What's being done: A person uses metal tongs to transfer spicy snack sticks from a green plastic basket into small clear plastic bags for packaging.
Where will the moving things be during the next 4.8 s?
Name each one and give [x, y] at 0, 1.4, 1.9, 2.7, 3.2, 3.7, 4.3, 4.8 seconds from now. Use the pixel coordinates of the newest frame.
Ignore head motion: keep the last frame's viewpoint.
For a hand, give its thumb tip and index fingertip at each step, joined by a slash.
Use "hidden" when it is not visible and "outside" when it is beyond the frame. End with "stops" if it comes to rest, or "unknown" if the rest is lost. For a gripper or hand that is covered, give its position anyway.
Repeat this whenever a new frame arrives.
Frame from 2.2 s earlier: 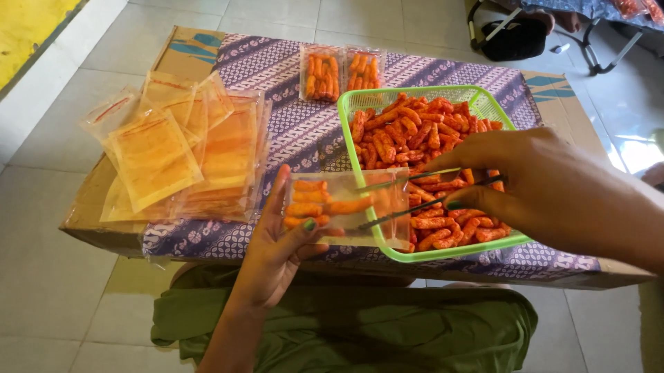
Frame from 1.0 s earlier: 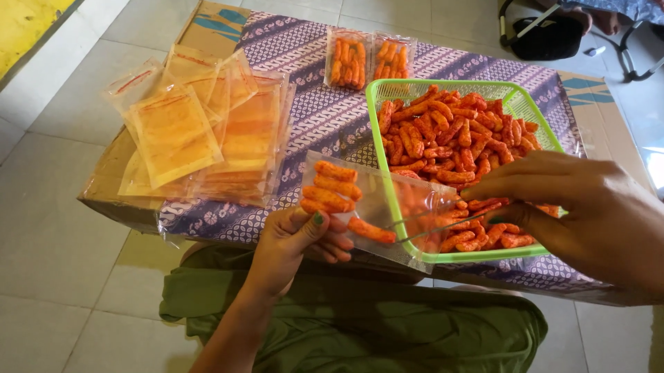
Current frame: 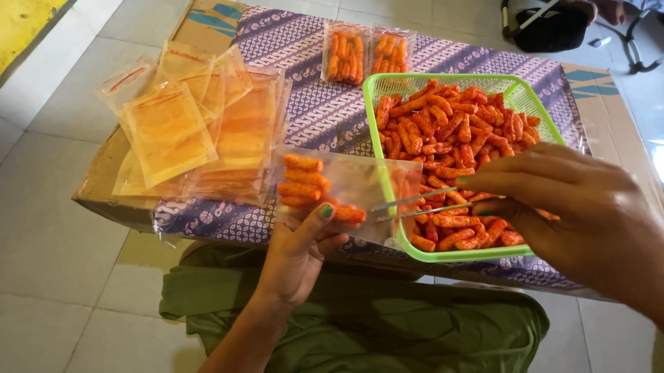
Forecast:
metal tongs: [451, 198] [432, 199] [557, 183] [616, 221] [628, 211] [589, 183] [601, 221] [600, 232]
clear plastic bag with snack sticks: [345, 196] [349, 192] [323, 154] [324, 161] [327, 161] [320, 162] [324, 162] [328, 159]
red-orange snack stick: [345, 213] [318, 212] hidden hidden hidden hidden hidden hidden
left hand: [329, 211]/[334, 196] [337, 212]/[354, 209] [304, 165]/[317, 157] [305, 166]/[316, 157] [308, 169]/[319, 157] [300, 171]/[314, 165] [304, 173]/[315, 163] [308, 171]/[321, 166]
right hand: [481, 206]/[465, 183] [454, 207]/[440, 192] [570, 203]/[569, 166] [600, 232]/outside [618, 234]/outside [570, 209]/[627, 166] [602, 241]/outside [587, 234]/[655, 249]

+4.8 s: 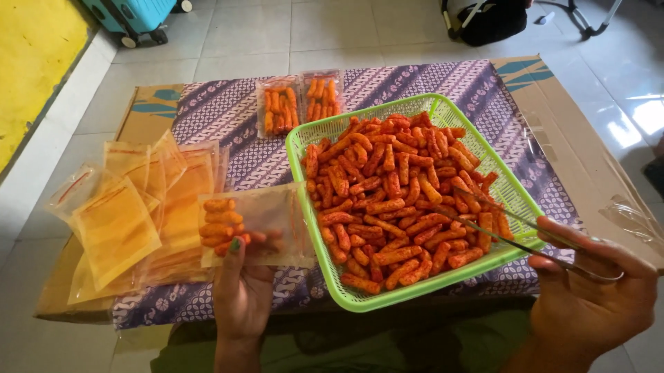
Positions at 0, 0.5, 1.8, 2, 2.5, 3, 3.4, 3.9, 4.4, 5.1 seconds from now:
metal tongs: [534, 238] [517, 230] [524, 240] [526, 240] [517, 237] [515, 240] [525, 242] [530, 237] [537, 229] [391, 286]
clear plastic bag with snack sticks: [255, 226] [255, 228] [245, 242] [239, 237] [225, 221] [240, 226] [239, 226] [225, 244] [206, 237] [249, 233]
red-orange snack stick: hidden hidden hidden hidden hidden hidden [210, 242] [188, 252] [196, 249] [210, 245]
orange snack stick: [430, 189] [430, 189] [437, 204] [436, 204] [436, 203] [435, 202] [436, 203] [434, 199] [428, 193] [277, 247]
left hand: [237, 242]/[249, 234] [238, 244]/[249, 233] [222, 251]/[225, 222] [222, 256]/[222, 222] [225, 241]/[234, 224] [248, 253]/[242, 236] [266, 256]/[243, 272] [240, 250]/[237, 211] [176, 242]/[234, 211] [242, 244]/[271, 220]
right hand: [525, 242]/[586, 249] [515, 240]/[559, 244] [529, 248]/[585, 249] [534, 246]/[586, 246] [521, 246]/[573, 246] [515, 251]/[569, 247] [532, 250]/[582, 253] [539, 247]/[586, 246] [573, 249]/[627, 246] [391, 298]/[429, 290]

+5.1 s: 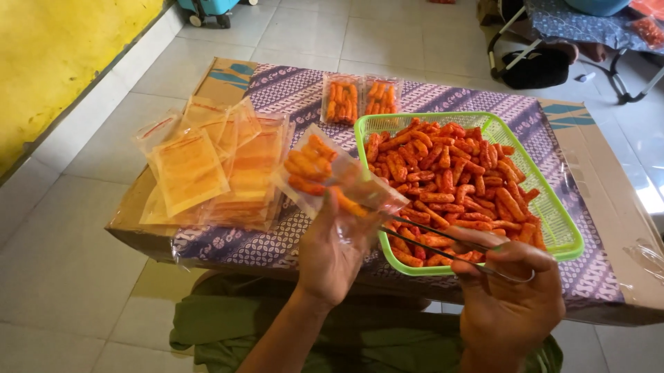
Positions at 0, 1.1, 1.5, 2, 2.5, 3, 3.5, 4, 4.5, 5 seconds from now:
metal tongs: [456, 250] [455, 254] [438, 260] [422, 258] [479, 241] [525, 249] [503, 244] [537, 235] [535, 228] [484, 223]
clear plastic bag with snack sticks: [340, 182] [343, 196] [345, 191] [337, 194] [302, 186] [308, 188] [308, 192] [312, 193] [318, 191] [329, 191]
red-orange snack stick: [306, 185] [311, 185] [300, 184] [287, 184] [274, 184] [277, 185] [279, 187] [283, 195] [286, 196] hidden
orange snack stick: [351, 205] [341, 215] [334, 222] [325, 218] [299, 206] [302, 210] [303, 213] [309, 208] [317, 212] [318, 197]
orange snack stick: hidden hidden hidden hidden hidden hidden hidden [437, 220] [419, 204] [372, 200]
left hand: [335, 189]/[359, 177] [333, 191]/[354, 169] [337, 194]/[355, 181] [332, 195]/[341, 170] [297, 185]/[306, 165] [300, 189]/[315, 170] [303, 189]/[315, 169] [325, 202]/[313, 200] [331, 207]/[346, 176] [311, 175]/[330, 169]
right hand: [455, 260]/[492, 256] [455, 272]/[499, 267] [441, 274]/[474, 268] [430, 271]/[459, 266] [494, 258]/[541, 257] [531, 267]/[564, 243] [506, 262]/[520, 242] [553, 249]/[585, 231] [566, 232]/[613, 230] [512, 236]/[565, 231]

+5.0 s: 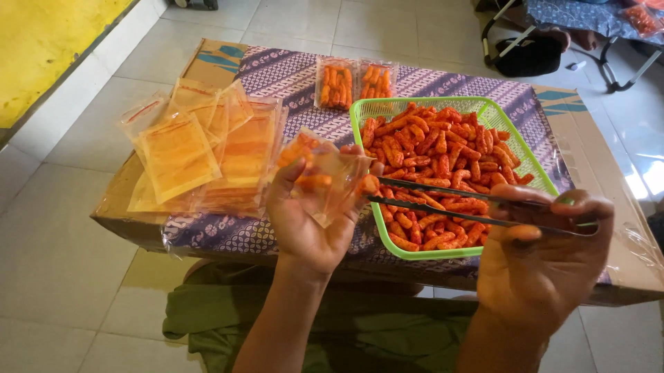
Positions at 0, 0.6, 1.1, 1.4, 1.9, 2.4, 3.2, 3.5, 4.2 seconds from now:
metal tongs: [482, 208] [444, 212] [454, 229] [460, 226] [460, 228] [459, 228] [462, 230] [456, 234] [450, 236]
clear plastic bag with snack sticks: [324, 176] [328, 175] [328, 170] [329, 174] [336, 172] [346, 173] [328, 178] [334, 180] [328, 185]
red-orange snack stick: hidden hidden hidden hidden [302, 176] [309, 182] [296, 184] [299, 186] [294, 191]
orange snack stick: [313, 182] [322, 181] [330, 179] [335, 181] [336, 191] [335, 198] [321, 199] [325, 200] [320, 205]
orange snack stick: [368, 185] [355, 182] [377, 188] [381, 178] [379, 180] [370, 184] [364, 193] [350, 191] [343, 197]
left hand: [306, 160]/[325, 154] [290, 150]/[318, 145] [322, 150]/[344, 164] [329, 155]/[345, 148] [341, 163]/[343, 167] [369, 185]/[374, 182] [348, 180]/[342, 173] [358, 187]/[360, 178] [353, 192]/[353, 188]
right hand: [511, 220]/[564, 214] [476, 234]/[505, 233] [481, 253]/[515, 257] [486, 245]/[519, 250] [487, 248]/[520, 249] [482, 242]/[515, 244] [493, 250]/[529, 255] [477, 251]/[511, 256] [477, 250]/[508, 256]

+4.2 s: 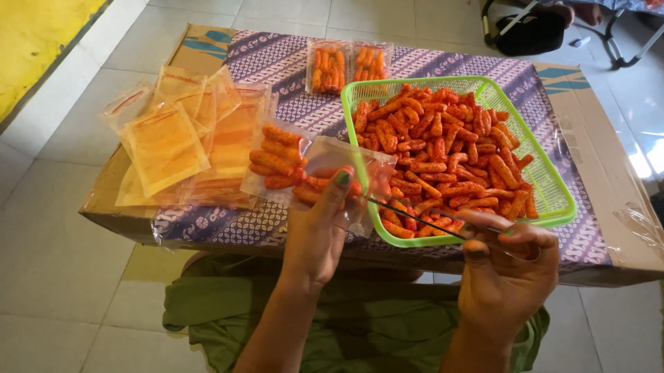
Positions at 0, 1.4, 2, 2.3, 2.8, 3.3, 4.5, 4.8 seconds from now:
metal tongs: [446, 224] [440, 169] [430, 170] [432, 159] [520, 153] [520, 185] [431, 217] [437, 225]
clear plastic bag with snack sticks: [319, 174] [289, 160] [287, 164] [293, 166] [297, 168] [306, 160] [303, 156] [299, 154]
red-orange snack stick: [282, 181] [256, 166] [254, 172] [261, 174] [268, 176] [275, 161] [269, 161] [260, 158]
orange snack stick: [310, 195] [281, 184] [277, 189] [282, 192] [287, 183] [291, 174] hidden hidden
orange snack stick: [334, 185] [295, 177] [291, 182] [295, 184] [309, 177] [306, 168] [308, 154] [306, 156]
red-orange snack stick: hidden [384, 170] [380, 170] [380, 169] [409, 164] [406, 174] [329, 178] [332, 182]
left hand: [344, 180]/[345, 176] [309, 162]/[313, 169] [307, 167]/[305, 167] [314, 171]/[313, 182] [307, 165]/[312, 152] [330, 175]/[326, 150] [275, 142]/[309, 132] [271, 148]/[309, 144]
right hand: [474, 237]/[507, 243] [444, 177]/[462, 160] [435, 179]/[439, 160] [437, 166]/[437, 139] [547, 155]/[595, 145] [545, 193]/[589, 181] [456, 239]/[490, 237] [458, 243]/[494, 237]

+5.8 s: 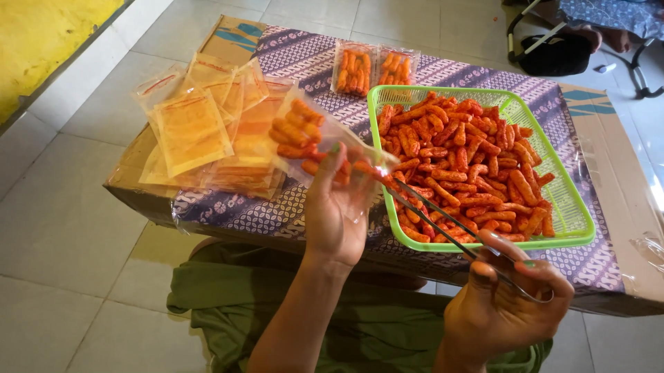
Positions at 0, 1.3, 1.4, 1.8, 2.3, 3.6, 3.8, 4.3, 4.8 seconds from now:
metal tongs: [462, 236] [447, 223] [448, 224] [446, 232] [456, 229] [510, 234] [498, 220] [485, 217] [522, 232]
clear plastic bag with snack sticks: [328, 147] [335, 164] [337, 164] [337, 165] [335, 167] [304, 171] [303, 170] [309, 174] [311, 169]
red-orange snack stick: [295, 151] [304, 166] [304, 166] [304, 166] [303, 170] hidden hidden hidden hidden
orange snack stick: hidden [323, 182] [324, 183] [325, 185] [323, 186] [294, 186] stops
red-orange snack stick: [370, 171] [360, 163] [362, 163] [349, 164] [348, 167] [317, 166] [318, 165] [322, 167] [323, 170]
orange snack stick: hidden [443, 192] [443, 192] [443, 192] [443, 192] [443, 192] [443, 192] [443, 191] [431, 183]
left hand: [343, 149]/[362, 159] [352, 164]/[359, 163] [353, 166]/[359, 163] [358, 174]/[359, 168] [352, 172]/[360, 164] [317, 165]/[322, 156] [317, 165]/[323, 158] [321, 166]/[327, 159] [324, 166]/[323, 177]
right hand: [489, 256]/[524, 272] [472, 239]/[505, 250] [472, 240]/[508, 253] [460, 244]/[498, 252] [477, 244]/[514, 259] [516, 249]/[564, 247] [506, 233]/[539, 225] [486, 232]/[513, 225] [547, 256]/[595, 265]

